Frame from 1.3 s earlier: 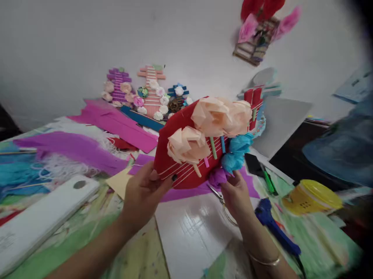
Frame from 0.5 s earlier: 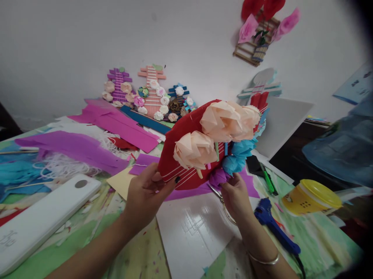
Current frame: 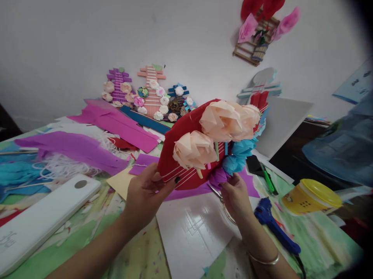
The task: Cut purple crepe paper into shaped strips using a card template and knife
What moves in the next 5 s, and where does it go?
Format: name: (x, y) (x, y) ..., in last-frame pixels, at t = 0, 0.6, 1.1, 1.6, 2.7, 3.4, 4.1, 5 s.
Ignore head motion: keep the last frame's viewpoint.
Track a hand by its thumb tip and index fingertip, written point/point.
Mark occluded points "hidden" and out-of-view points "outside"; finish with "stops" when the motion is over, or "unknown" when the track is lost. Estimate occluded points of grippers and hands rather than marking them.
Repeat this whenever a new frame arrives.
red paper lute with flowers: (207, 146) (208, 146) (208, 146) (210, 147) (206, 143) (184, 138) (187, 142) (187, 142)
left hand: (177, 180)/(176, 168) (178, 180)/(176, 169) (179, 179)/(178, 169) (177, 182)/(177, 172) (178, 176)/(174, 164) (169, 167)/(158, 154) (168, 174)/(160, 163) (167, 175)/(160, 164)
right hand: (216, 179)/(222, 170) (217, 178)/(221, 170) (217, 178)/(222, 170) (216, 179)/(222, 171) (219, 179)/(225, 170) (211, 160)/(214, 151) (212, 166)/(214, 155) (218, 165)/(228, 148)

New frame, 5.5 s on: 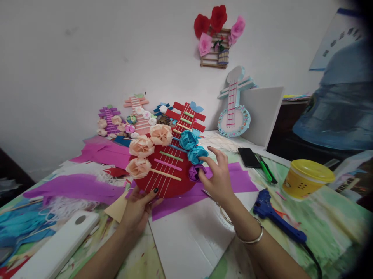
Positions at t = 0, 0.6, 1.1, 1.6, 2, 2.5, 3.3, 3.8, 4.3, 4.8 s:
right hand: (203, 168)/(198, 161) (205, 166)/(200, 165) (206, 166)/(202, 167) (203, 168)/(201, 160) (199, 171)/(206, 151) (198, 171)/(204, 153) stops

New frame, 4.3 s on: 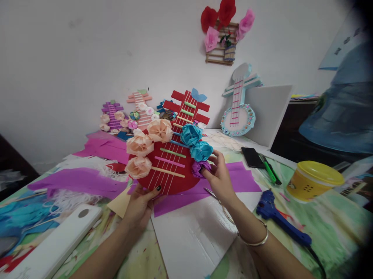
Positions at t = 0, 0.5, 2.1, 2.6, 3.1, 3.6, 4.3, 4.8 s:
red paper lute with flowers: (172, 153) (172, 153) (171, 196) (172, 196) (168, 198) stops
blue hot glue gun: (278, 217) (278, 217) (278, 217) (276, 216) (248, 235) outside (183, 269) (183, 268)
left hand: (161, 188)/(153, 178) (161, 189)/(152, 179) (138, 188)/(143, 180) (144, 180)/(142, 175) (159, 242)/(156, 226) (156, 236)/(156, 232) stops
right hand: (200, 168)/(207, 152) (200, 167)/(207, 152) (276, 230)/(287, 221) (277, 223)/(279, 220) unknown

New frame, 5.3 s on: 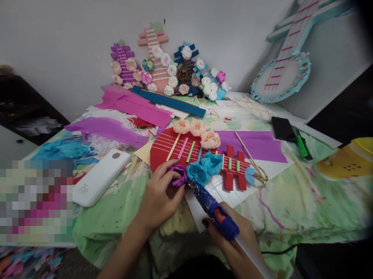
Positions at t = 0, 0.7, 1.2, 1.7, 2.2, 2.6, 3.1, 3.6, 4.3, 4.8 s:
blue hot glue gun: (213, 210) (236, 232) (280, 210) (312, 193) stops
left hand: (181, 182)/(182, 182) (185, 182)/(184, 178) (184, 188)/(182, 179) (182, 185)/(185, 179) (183, 185)/(186, 179) (182, 184)/(187, 179) (181, 184)/(190, 178) (182, 183)/(188, 178) (152, 161)/(143, 152) (164, 159)/(164, 149)
right hand: (209, 220)/(213, 225) (227, 230)/(227, 227) unknown

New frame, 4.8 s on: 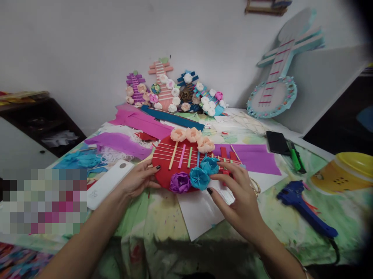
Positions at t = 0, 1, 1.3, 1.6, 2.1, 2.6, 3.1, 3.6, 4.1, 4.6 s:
red paper lute with flowers: (188, 160) (174, 128) (177, 128) (183, 129) stops
left hand: (163, 169)/(164, 161) (182, 159)/(172, 142) (184, 163)/(173, 145) (187, 165)/(176, 146) (185, 166)/(175, 148) (186, 168)/(177, 149) (186, 169)/(178, 151) stops
right hand: (215, 187)/(211, 179) (209, 144)/(211, 136) (211, 146)/(211, 138) (215, 146)/(214, 144) (217, 147)/(212, 148) stops

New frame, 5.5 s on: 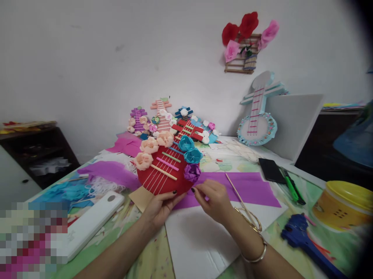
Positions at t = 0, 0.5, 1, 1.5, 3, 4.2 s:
left hand: (175, 194)/(174, 179) (174, 191)/(175, 179) (176, 194)/(175, 180) (176, 193)/(170, 175) (175, 193)/(164, 172) (176, 195)/(169, 174)
right hand: (196, 188)/(194, 194) (194, 187)/(187, 182) (197, 181)/(208, 166) (204, 180)/(199, 184) (206, 172)/(210, 182) (220, 167)/(218, 163)

